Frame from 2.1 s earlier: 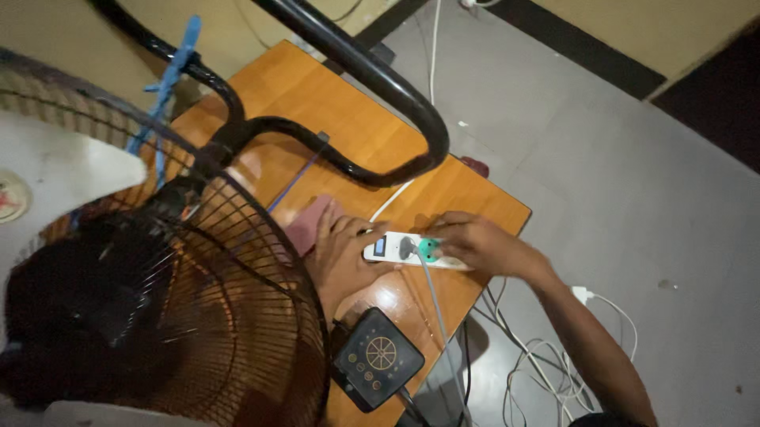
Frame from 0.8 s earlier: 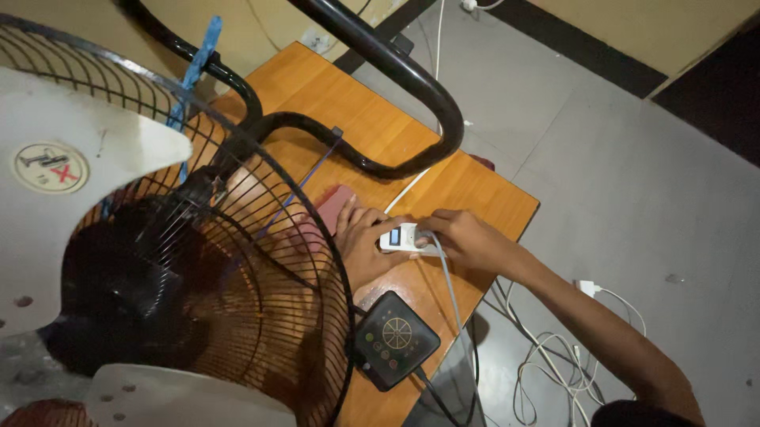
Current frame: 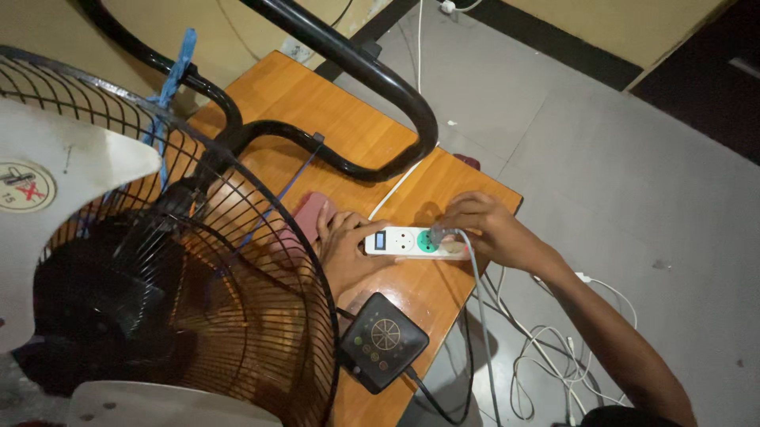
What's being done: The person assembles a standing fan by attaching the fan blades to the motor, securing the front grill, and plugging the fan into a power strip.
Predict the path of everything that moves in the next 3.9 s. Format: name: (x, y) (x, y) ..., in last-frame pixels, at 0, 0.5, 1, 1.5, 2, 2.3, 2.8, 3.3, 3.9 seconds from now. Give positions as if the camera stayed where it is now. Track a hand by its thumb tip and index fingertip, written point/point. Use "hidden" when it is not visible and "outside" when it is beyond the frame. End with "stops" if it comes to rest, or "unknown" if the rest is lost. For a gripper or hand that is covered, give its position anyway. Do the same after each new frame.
grey plug with cable: (438, 235) (437, 239) (428, 240) (422, 255) (416, 271) (412, 281) stops
white power strip: (416, 243) (416, 243) (412, 242) (405, 240) (369, 231) (407, 247) (413, 258) stops
red scrub brush: (303, 224) (303, 224) (303, 224) (303, 224) (303, 224) (303, 224) (294, 232) (298, 214) (178, 163)
white three-blade fan propeller: (18, 374) (18, 374) (18, 374) (18, 374) (18, 374) (18, 374) (18, 374) (18, 374) outside
black fan body with rear grill and stand: (107, 297) (107, 297) (107, 297) (107, 297) (107, 297) (107, 297) (107, 297) (95, 289) (57, 283)
left hand: (398, 262)/(388, 227) (398, 264)/(386, 228) (396, 263)/(384, 225) (399, 262)/(377, 222) (425, 209)/(422, 194) (368, 119)/(366, 112) (69, 48)/(2, 10) (88, 90)/(2, 29) outside
right hand: (457, 240)/(438, 225) (443, 245)/(432, 234) (437, 242)/(421, 231) (407, 264)/(399, 236) (414, 260)/(404, 245) (410, 261)/(393, 238) (340, 250)/(328, 232) (304, 239)/(328, 217) (167, 221)/(158, 99)

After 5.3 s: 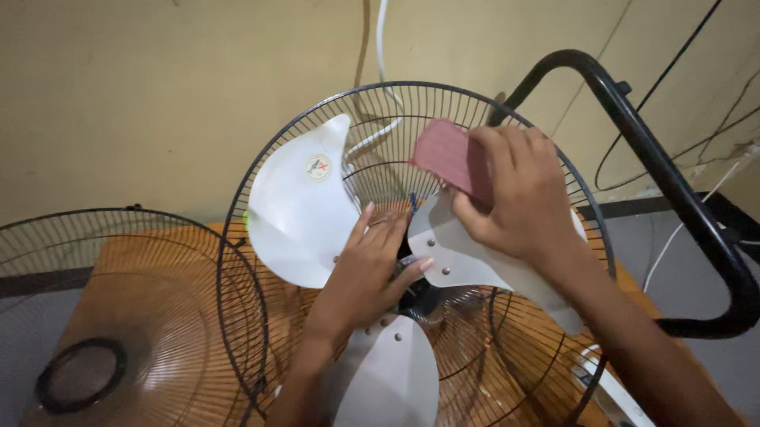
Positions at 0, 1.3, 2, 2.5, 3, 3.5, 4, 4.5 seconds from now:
red scrub brush: (455, 160) (552, 305) (558, 304) stops
white three-blade fan propeller: (392, 273) (388, 266) (463, 266) (463, 266) (463, 266) (398, 255) (398, 266) (389, 280)
black fan body with rear grill and stand: (427, 291) (427, 291) (504, 269) (506, 279) (517, 265) (428, 253) stops
left hand: (432, 262)/(406, 210) (409, 280)/(389, 226) (630, 178)/(636, 148) (633, 115)/(600, 90) (580, 126)/(568, 93) (411, 133)/(394, 111) (325, 171)/(315, 159) (296, 197)/(302, 185)
right hand: (460, 195)/(478, 132) (566, 292)/(560, 307) (726, 236)/(716, 234) (723, 270)/(703, 248) (754, 265)/(752, 249) (452, 184)/(474, 129) (388, 202)/(375, 151) (399, 243)/(439, 246)

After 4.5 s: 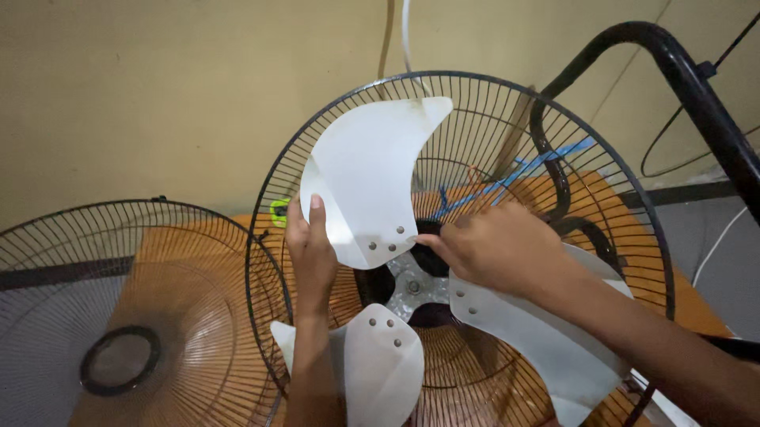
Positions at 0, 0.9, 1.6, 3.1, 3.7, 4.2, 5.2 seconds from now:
white three-blade fan propeller: (412, 286) (424, 268) (417, 276) (415, 286) (418, 288) stops
left hand: (316, 198)/(323, 185) (459, 295)/(423, 237) (419, 261)/(408, 231) (359, 227)/(373, 219) (338, 217)/(359, 210) (340, 218)/(365, 215) (346, 225)/(369, 218)
right hand: (423, 248)/(466, 251) (490, 201)/(499, 82) (463, 230)/(478, 198) (441, 144)/(453, 104) (447, 143)/(460, 103) (451, 145)/(450, 100) (451, 141)/(441, 102)

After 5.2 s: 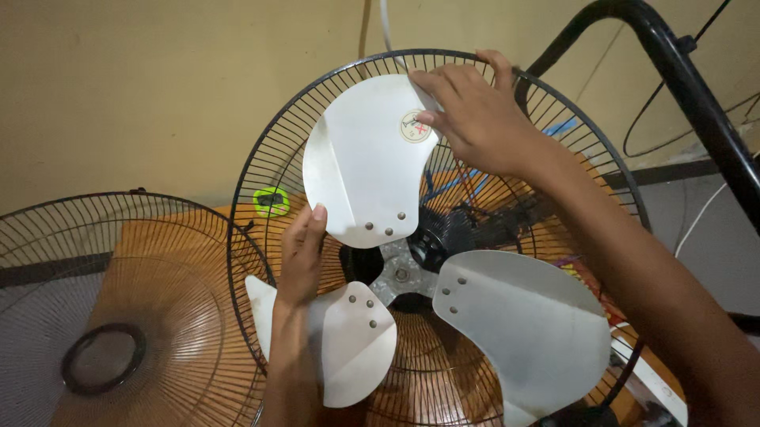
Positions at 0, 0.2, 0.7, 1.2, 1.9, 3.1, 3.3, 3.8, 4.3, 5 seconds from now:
black wire front grill: (103, 358) (103, 358) (103, 358) (108, 352) (78, 341) (8, 277) (98, 305) (351, 301) (369, 301) (393, 297)
left hand: (320, 209)/(345, 201) (327, 216)/(347, 214) (167, 337)/(161, 322) outside outside (23, 418)/(29, 410) outside/(11, 292) (234, 210)/(261, 228) (243, 214)/(254, 238) (245, 225)/(251, 249)
right hand: (428, 117)/(417, 75) (426, 115)/(420, 75) (393, 128)/(378, 71) (194, 225)/(202, 198) (203, 191)/(209, 185) (76, 311)/(40, 186) (358, 231)/(311, 131) (656, 236)/(634, 185) (673, 209)/(621, 186) (671, 183)/(630, 162)

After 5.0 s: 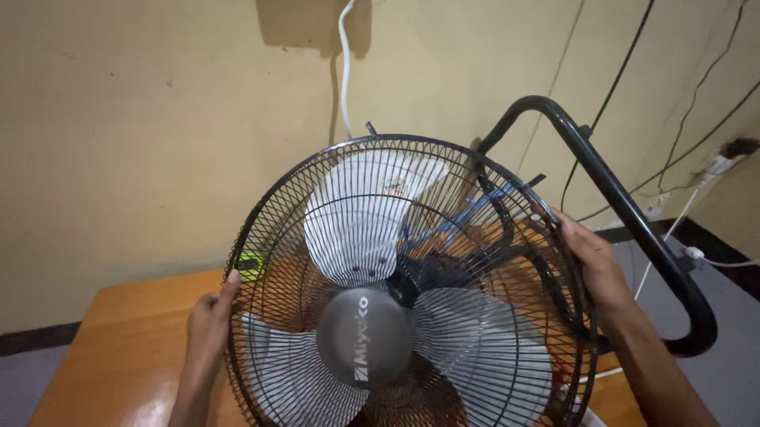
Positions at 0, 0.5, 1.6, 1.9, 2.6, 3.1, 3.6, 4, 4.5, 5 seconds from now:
black wire front grill: (365, 337) (358, 331) (352, 327) (363, 333) (361, 335) (365, 337) (359, 339) (359, 345) (359, 344) (359, 332)
left hand: (233, 276)/(236, 300) (234, 269)/(218, 280) (460, 145)/(445, 127) (505, 161)/(476, 171) (498, 158)/(480, 157) (487, 161)/(477, 155) (484, 160)/(478, 152) (490, 162)/(481, 153) (487, 156)/(478, 146) (334, 140)/(330, 149)
right hand: (565, 225)/(541, 212) (552, 214)/(530, 208) (547, 218)/(538, 209) (548, 221)/(538, 211) (489, 134)/(478, 147) (513, 131)/(475, 149) (505, 136)/(477, 157) (486, 125)/(470, 162) (469, 127)/(474, 152) (420, 121)/(430, 117)

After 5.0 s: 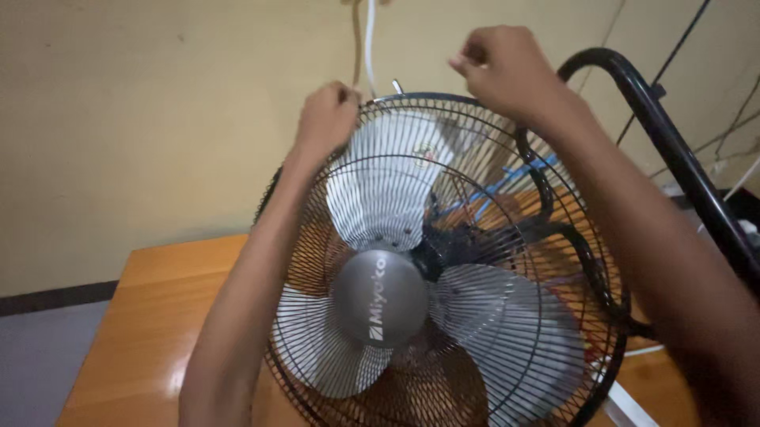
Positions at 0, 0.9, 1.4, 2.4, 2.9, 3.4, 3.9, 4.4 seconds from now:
black fan body with rear grill and stand: (437, 253) (440, 259) (446, 260) (445, 253) (446, 253) (442, 258) (458, 256) (464, 251)
black wire front grill: (380, 298) (388, 309) (388, 312) (392, 300) (390, 302) (387, 305) (406, 309) (416, 305)
left hand: (355, 88)/(351, 99) (355, 88)/(350, 101) (357, 91)/(352, 105) (345, 79)/(348, 109) (352, 87)/(348, 109) (321, 108)/(316, 120) (254, 209)/(266, 212) (256, 202)/(274, 193)
right hand: (454, 63)/(466, 58) (397, 91)/(399, 78) (403, 92)/(393, 82) (375, 85)/(380, 80) (380, 84)/(391, 88) (379, 87)/(392, 91) (384, 78)/(396, 74) (387, 78)/(398, 77)

